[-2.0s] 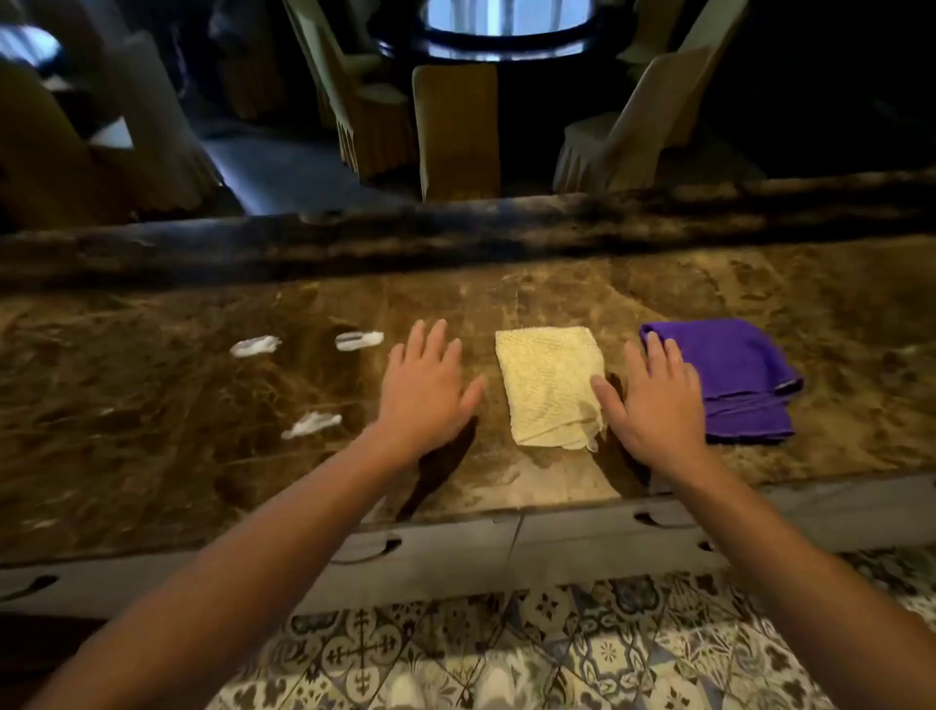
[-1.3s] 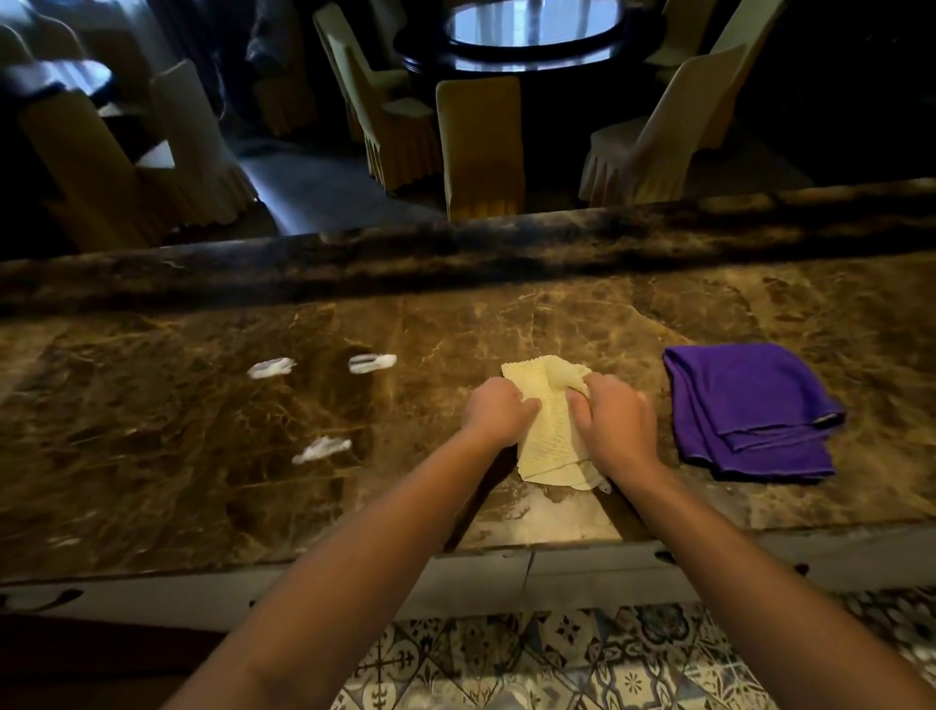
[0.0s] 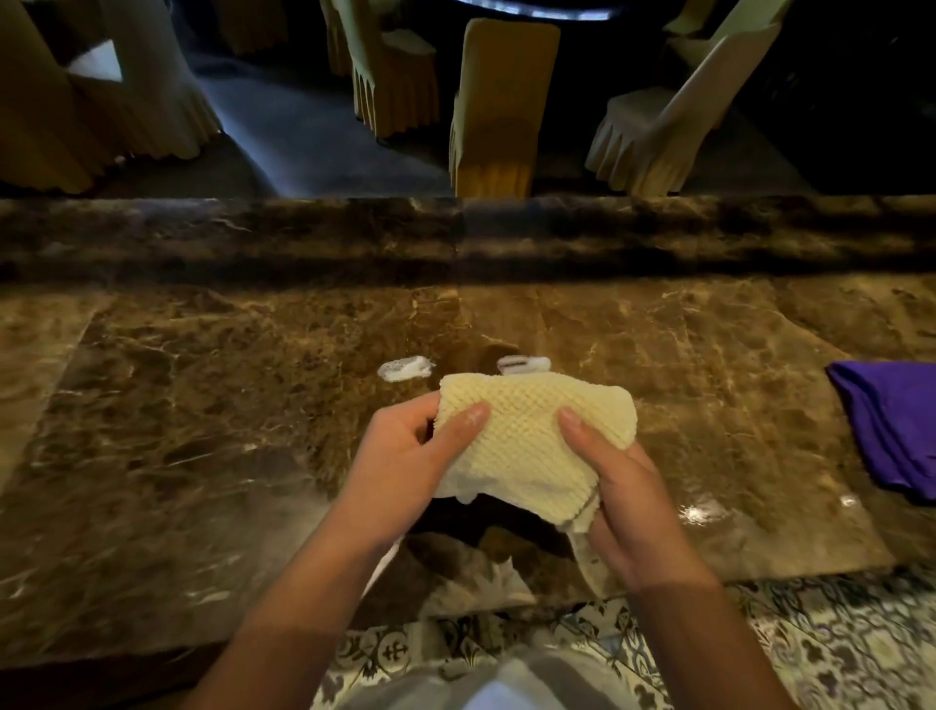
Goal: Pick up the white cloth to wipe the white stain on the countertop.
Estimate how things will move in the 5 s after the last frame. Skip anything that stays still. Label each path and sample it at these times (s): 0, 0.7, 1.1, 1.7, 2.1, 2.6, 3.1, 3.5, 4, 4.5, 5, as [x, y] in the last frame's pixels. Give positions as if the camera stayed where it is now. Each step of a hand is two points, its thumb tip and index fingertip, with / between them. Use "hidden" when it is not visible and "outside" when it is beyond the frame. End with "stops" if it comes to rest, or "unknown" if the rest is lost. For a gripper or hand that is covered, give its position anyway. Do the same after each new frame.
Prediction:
pale yellowish-white cloth: [529, 442] [601, 316] [594, 392] [537, 314] [565, 405] [524, 312] [533, 384] [521, 284] [537, 416] [531, 461] [520, 354]
left hand: [475, 405]/[498, 398] [384, 399]/[372, 374] [332, 396]/[292, 370] [332, 388]/[293, 358] [331, 369]/[306, 333] [332, 370]/[306, 336] [331, 369]/[303, 336] [331, 359]/[304, 326] [329, 361]/[304, 329] [327, 410]/[306, 369] [327, 410]/[304, 367]
right hand: [558, 421]/[543, 393] [593, 345]/[582, 339] [556, 413]/[553, 386] [493, 334]/[488, 308] [517, 424]/[515, 392] [479, 317]/[490, 292] [496, 416]/[491, 380] [480, 291]/[488, 265] [499, 439]/[491, 405] [481, 487]/[482, 442] [476, 366]/[486, 336]

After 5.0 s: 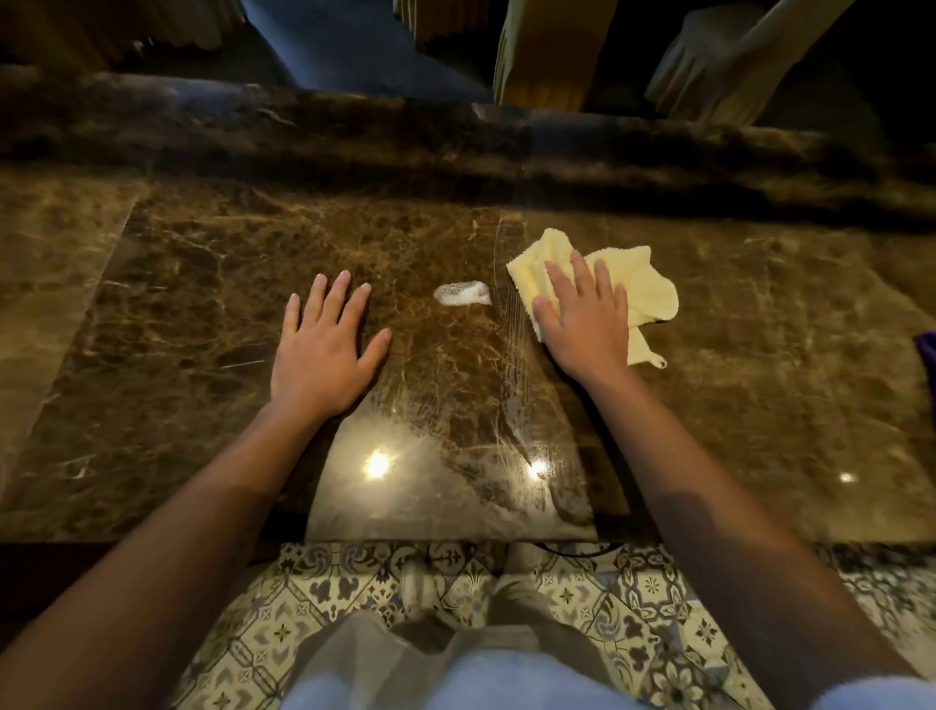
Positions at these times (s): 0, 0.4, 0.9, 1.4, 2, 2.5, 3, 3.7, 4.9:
pale yellowish-white cloth: [592, 290] [611, 427] [609, 259] [600, 334] [538, 228] [553, 257] [533, 269] [560, 211] [573, 291]
left hand: [383, 328]/[360, 282] [379, 316]/[359, 276] [377, 315]/[356, 277] [378, 315]/[356, 277] [379, 317]/[357, 277] [378, 316]/[356, 275] [377, 316]/[356, 276] [377, 315]/[355, 276] [338, 321]/[314, 282]
right hand: [541, 298]/[553, 267] [559, 454]/[562, 407] [550, 258]/[568, 231] [594, 360]/[575, 347] [516, 240]/[497, 228] [580, 257]/[557, 240] [504, 285]/[485, 264] [519, 193]/[529, 171] [535, 280]/[540, 252]

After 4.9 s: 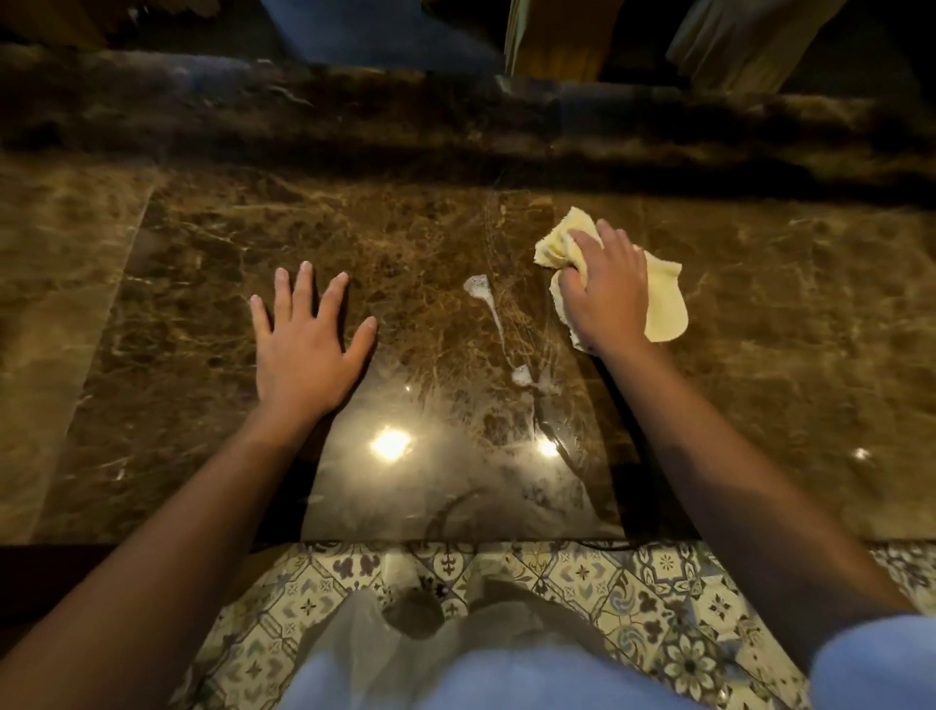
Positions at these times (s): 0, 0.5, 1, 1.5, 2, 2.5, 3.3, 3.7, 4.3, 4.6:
pale yellowish-white cloth: [608, 281] [627, 471] [569, 354] [562, 374] [521, 326] [603, 299] [535, 398] [589, 233] [531, 446] [485, 438]
left hand: [366, 317]/[339, 275] [384, 332]/[379, 284] [380, 335]/[375, 287] [388, 333]/[379, 283] [366, 322]/[358, 277] [362, 312]/[347, 267] [366, 312]/[349, 268] [367, 313]/[349, 270] [361, 318]/[345, 278] [430, 458]/[432, 361]
right hand: [569, 270]/[573, 240] [578, 461]/[608, 420] [530, 344]/[542, 305] [515, 359]/[533, 318] [470, 322]/[469, 292] [554, 284]/[572, 253] [501, 424]/[474, 395] [534, 218]/[545, 192] [476, 469]/[462, 443] [494, 414]/[481, 384]

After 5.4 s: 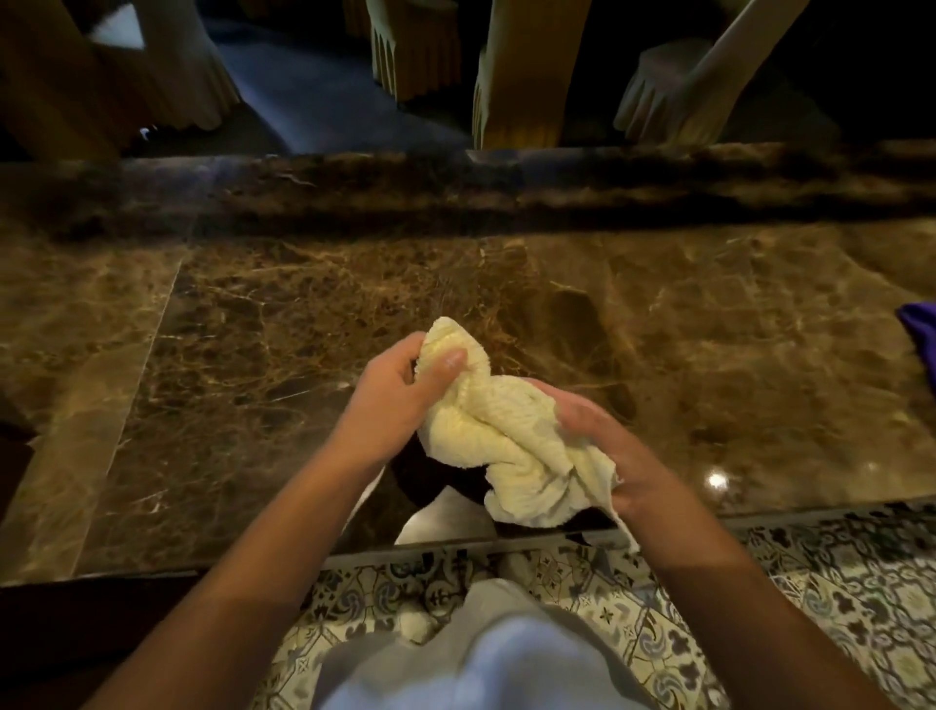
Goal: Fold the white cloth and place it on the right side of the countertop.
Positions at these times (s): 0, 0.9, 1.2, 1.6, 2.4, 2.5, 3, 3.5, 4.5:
pale yellowish-white cloth: [505, 432] [569, 366] [562, 353] [540, 224] [537, 260] [527, 228] [490, 428] [566, 347] [485, 452]
left hand: [461, 350]/[466, 355] [539, 334]/[512, 348] [406, 338]/[374, 310] [337, 356]/[289, 332] [323, 369]/[290, 334] [324, 368]/[290, 334] [319, 368]/[288, 332] [321, 375]/[289, 338] [297, 422]/[284, 382]
right hand: [538, 411]/[491, 389] [576, 335]/[579, 313] [533, 381]/[522, 347] [507, 234]/[512, 221] [505, 274]/[509, 252] [494, 237]/[502, 222] [467, 461]/[450, 429] [526, 359]/[533, 329] [445, 475]/[436, 448]

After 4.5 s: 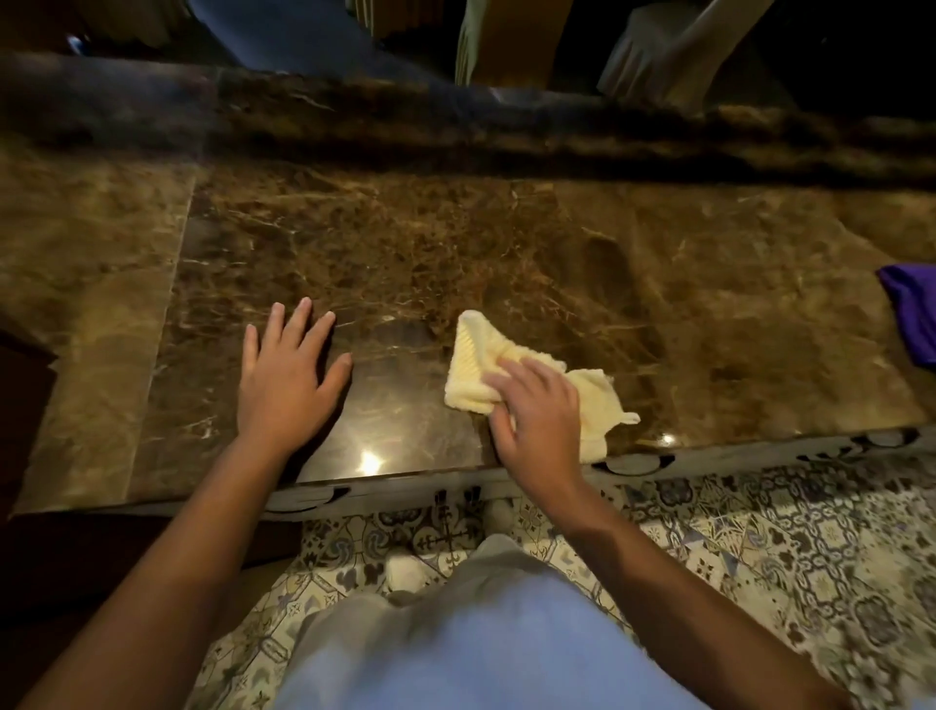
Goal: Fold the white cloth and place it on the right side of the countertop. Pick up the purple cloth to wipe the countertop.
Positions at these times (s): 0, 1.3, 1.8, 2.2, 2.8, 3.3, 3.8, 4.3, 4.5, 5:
pale yellowish-white cloth: [534, 384] [558, 408] [787, 426] [843, 402] [876, 316] [877, 291] [825, 316] stops
purple cloth: [913, 309] [913, 309] [913, 309] [913, 309] [913, 309] [913, 309] [913, 309] [913, 309] [913, 309] [908, 327]
left hand: [343, 354]/[324, 314] [573, 394]/[540, 351] [789, 408]/[744, 392] [852, 395]/[829, 392] [868, 307]/[839, 297] [906, 271]/[805, 310] [795, 309]/[788, 330] [916, 262]/[827, 240] outside/[854, 263] outside/[913, 307]
right hand: [496, 405]/[484, 381] [597, 386]/[542, 386] [834, 419]/[792, 412] [914, 393]/[836, 415] [916, 312]/[897, 313] [905, 272]/[921, 304] [850, 297]/[871, 315] outside outside outside

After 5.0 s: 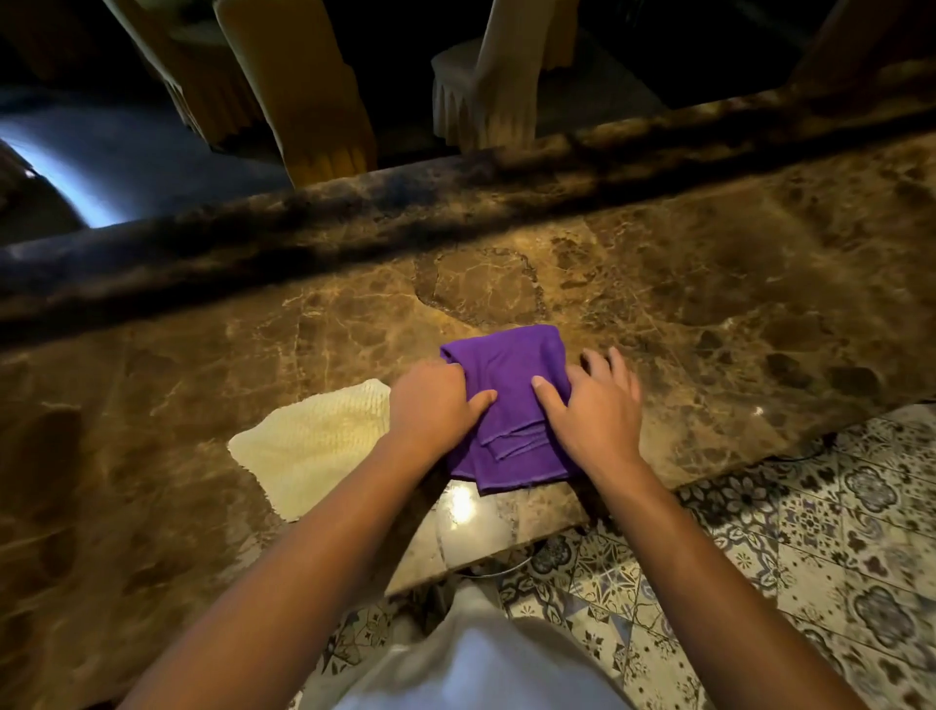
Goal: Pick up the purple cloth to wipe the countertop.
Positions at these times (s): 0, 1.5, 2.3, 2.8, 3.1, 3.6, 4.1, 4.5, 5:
purple cloth: [509, 405] outside outside outside [9, 537] [36, 325] outside outside outside
left hand: [498, 390]/[455, 399] outside outside outside outside outside outside outside outside
right hand: [539, 378]/[566, 374] outside outside outside outside outside/[27, 316] outside outside outside

